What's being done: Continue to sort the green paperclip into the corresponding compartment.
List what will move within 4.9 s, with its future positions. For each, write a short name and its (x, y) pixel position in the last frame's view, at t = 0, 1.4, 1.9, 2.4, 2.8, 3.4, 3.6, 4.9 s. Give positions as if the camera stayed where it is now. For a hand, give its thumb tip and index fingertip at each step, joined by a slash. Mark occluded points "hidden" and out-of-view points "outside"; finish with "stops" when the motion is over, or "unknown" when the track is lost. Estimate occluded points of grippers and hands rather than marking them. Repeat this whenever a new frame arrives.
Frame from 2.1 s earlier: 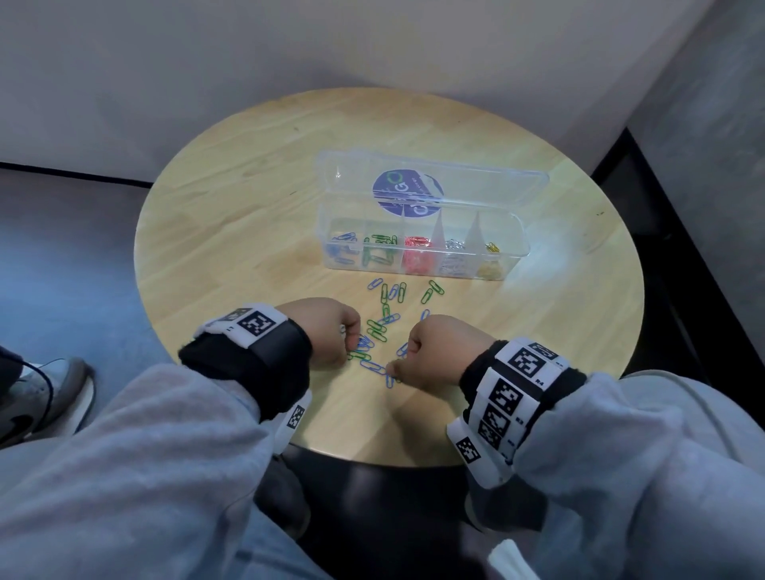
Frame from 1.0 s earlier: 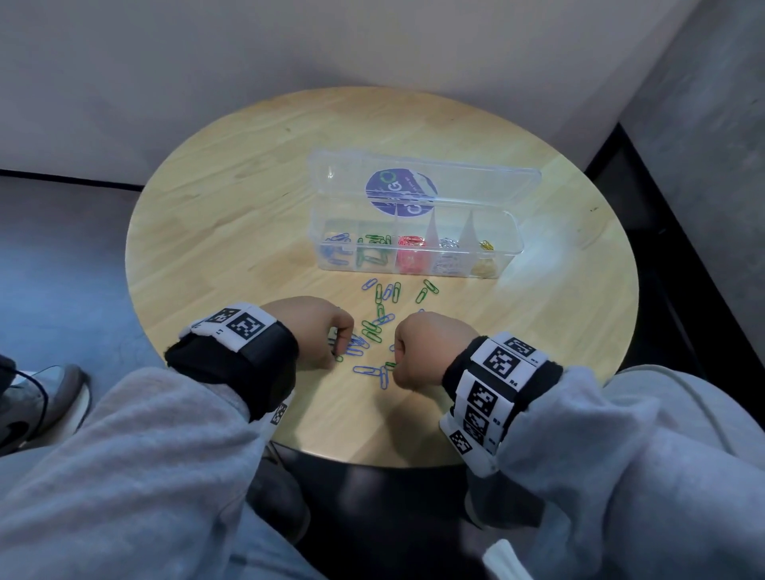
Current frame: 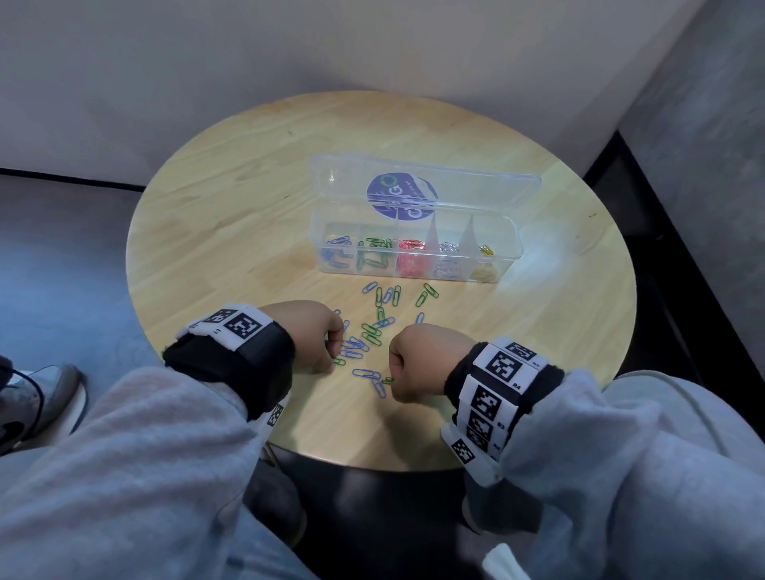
bunch of green paperclips: hidden hidden hidden (323, 294) (355, 272) hidden hidden hidden
bunch of green paperclips: hidden hidden hidden hidden (482, 319) (471, 293) (469, 296) (459, 313)
left hand: (331, 361)/(331, 354) (326, 342)/(327, 337) (316, 354)/(316, 354) (334, 283)/(335, 283) (358, 251)/(363, 252) (382, 302)/(367, 299) (383, 312)/(369, 304) (383, 283)/(380, 285)
right hand: (401, 381)/(401, 381) (417, 321)/(420, 320) (371, 335)/(365, 322) (391, 358)/(393, 359) (453, 314)/(465, 306) (447, 280)/(452, 286) (435, 291)/(430, 289) (438, 312)/(440, 307)

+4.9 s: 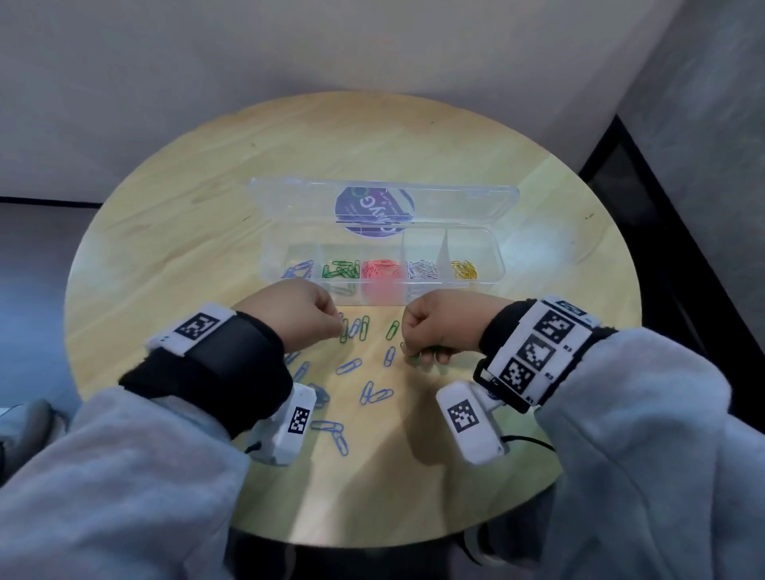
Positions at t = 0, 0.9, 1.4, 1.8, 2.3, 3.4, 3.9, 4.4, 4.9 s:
bunch of green paperclips: hidden hidden hidden (321, 328) hidden hidden (335, 322) (335, 311) (323, 329)
bunch of green paperclips: (430, 352) (412, 320) (412, 341) (413, 336) (413, 329) hidden hidden hidden (448, 339)
left hand: (342, 320)/(339, 323) (327, 347)/(328, 344) (332, 352)/(334, 348) (341, 329)/(331, 311) (342, 337)/(368, 329) (353, 355)/(356, 348) (350, 307)/(343, 306) (340, 310)/(374, 290) (350, 315)/(357, 320)
right hand: (407, 350)/(408, 346) (402, 342)/(388, 338) (397, 335)/(377, 337) (396, 340)/(390, 338) (403, 345)/(399, 341) (415, 341)/(410, 325) (409, 346)/(414, 336) (413, 348)/(412, 352) (419, 340)/(416, 331)

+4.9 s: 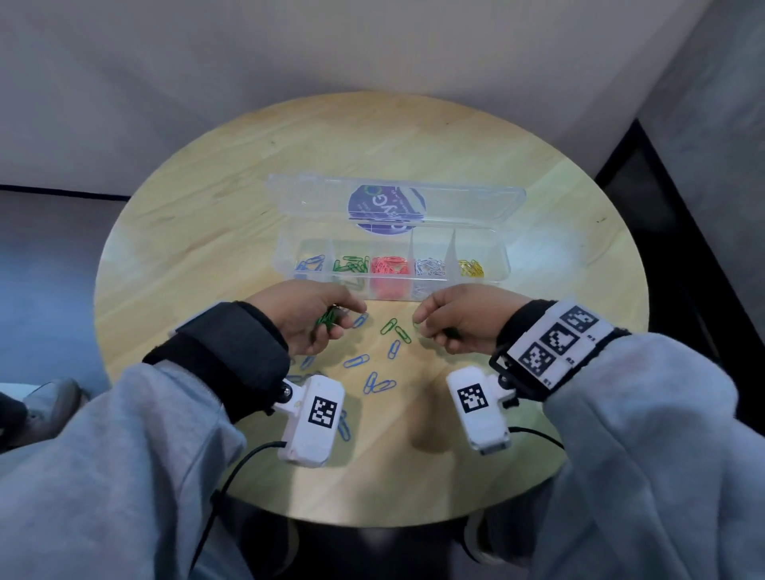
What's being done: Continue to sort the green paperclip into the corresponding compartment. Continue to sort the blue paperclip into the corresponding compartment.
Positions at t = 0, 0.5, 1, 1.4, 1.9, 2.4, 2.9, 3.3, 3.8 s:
bunch of green paperclips: (331, 318) (345, 319) (358, 320) (369, 321) (300, 274) hidden hidden hidden hidden
bunch of green paperclips: (452, 332) hidden hidden hidden (417, 268) hidden hidden hidden hidden
left hand: (357, 306)/(364, 311) (391, 322)/(388, 318) (390, 332)/(377, 325) (367, 334)/(355, 334) (335, 268)/(327, 270) (340, 222)/(347, 224) (265, 330)/(266, 321) (267, 381)/(276, 349) (286, 378)/(293, 359)
right hand: (424, 333)/(420, 323) (409, 332)/(437, 332) (407, 329)/(414, 335) (417, 347)/(421, 350) (394, 266)/(382, 262) (369, 246)/(356, 235) (403, 350)/(405, 332) (378, 388)/(360, 369) (383, 388)/(382, 386)

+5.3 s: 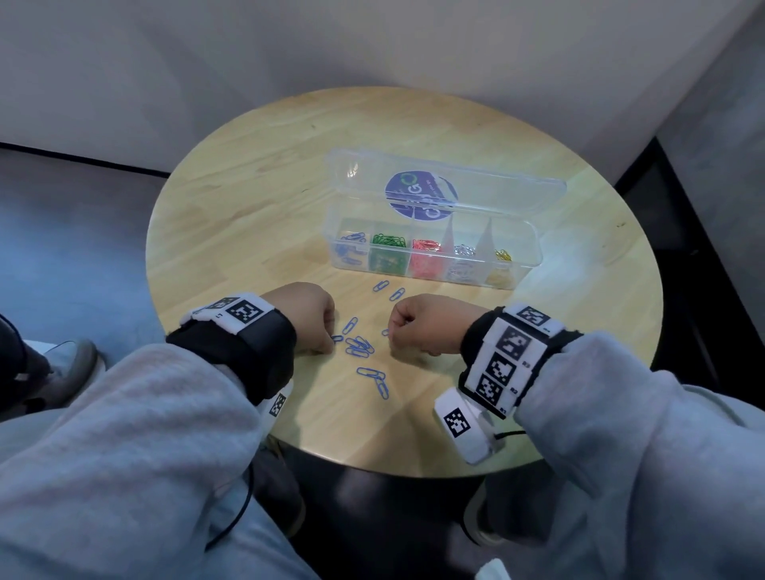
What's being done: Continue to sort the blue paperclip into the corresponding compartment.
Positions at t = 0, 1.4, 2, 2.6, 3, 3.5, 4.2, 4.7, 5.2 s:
bunch of blue paperclips: hidden (297, 303) hidden hidden (313, 308) (313, 290) hidden hidden (355, 302)
bunch of blue paperclips: hidden hidden (422, 339) (435, 345) hidden hidden (457, 341) (466, 317) (464, 313)
left hand: (328, 342)/(329, 338) (316, 283)/(323, 291) (322, 397)/(324, 382) (339, 383)/(337, 377) (338, 307)/(325, 292) (337, 279)/(325, 265) (369, 348)/(352, 332) (364, 342)/(360, 340) (369, 297)/(372, 297)
right hand: (392, 342)/(394, 341) (363, 352)/(363, 350) (399, 337)/(406, 334) (417, 341)/(413, 331) (374, 392)/(377, 365) (363, 377)/(367, 366) (431, 338)/(438, 337) (448, 304)/(439, 296) (452, 285)/(453, 302)

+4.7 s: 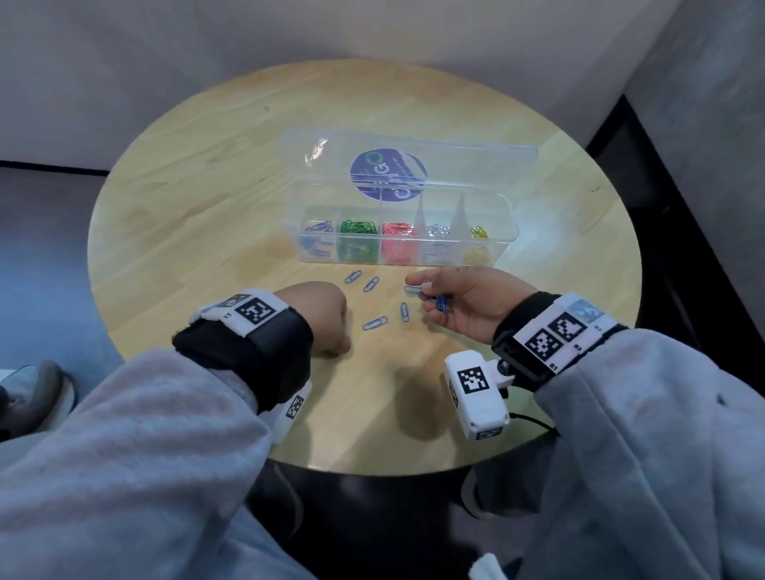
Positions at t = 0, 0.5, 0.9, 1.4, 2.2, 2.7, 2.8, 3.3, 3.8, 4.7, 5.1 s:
bunch of blue paperclips: hidden (322, 299) (323, 278) (319, 269) (314, 255) (282, 243) (278, 243) (264, 265) (271, 259) hidden hidden
bunch of blue paperclips: (442, 303) (440, 299) (446, 307) (444, 303) (441, 296) (419, 286) (414, 283) hidden hidden (335, 205) hidden
left hand: (338, 340)/(334, 336) (338, 292)/(339, 293) (357, 254)/(331, 259) (379, 320)/(370, 306) (330, 246)/(325, 241) (310, 218)/(301, 224) (309, 215)/(292, 223) (301, 230)/(296, 244) (303, 226)/(298, 241) (268, 141)/(269, 140) (274, 169)/(276, 118)
right hand: (422, 290)/(413, 283) (426, 270)/(427, 289) (417, 283)/(433, 298) (401, 311)/(421, 306) (421, 293)/(428, 286) (413, 269)/(409, 272) (390, 270)/(399, 271) (378, 286)/(352, 274) (370, 287)/(381, 289) (317, 200)/(317, 196) (324, 185)/(302, 178)

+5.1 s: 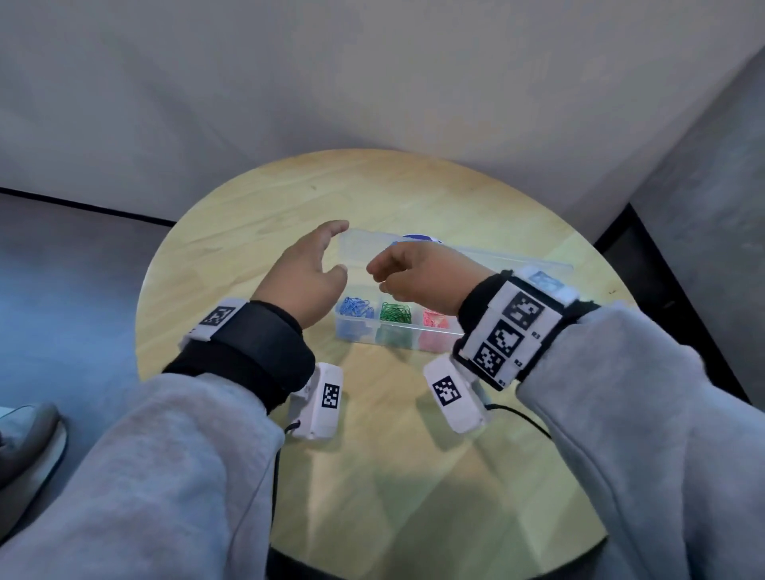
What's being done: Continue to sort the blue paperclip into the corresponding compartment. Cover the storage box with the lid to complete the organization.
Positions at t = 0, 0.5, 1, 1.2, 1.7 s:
clear plastic storage box lid: (453, 254) (426, 276) (433, 306) stops
left hand: (341, 261)/(347, 216) (364, 280)/(366, 249) (368, 330)/(363, 302) (370, 334)/(355, 315) (372, 329)/(355, 312)
right hand: (386, 282)/(365, 271) (489, 327)/(484, 275) (508, 358)/(478, 308) (517, 347)/(495, 313) (522, 348)/(498, 314)

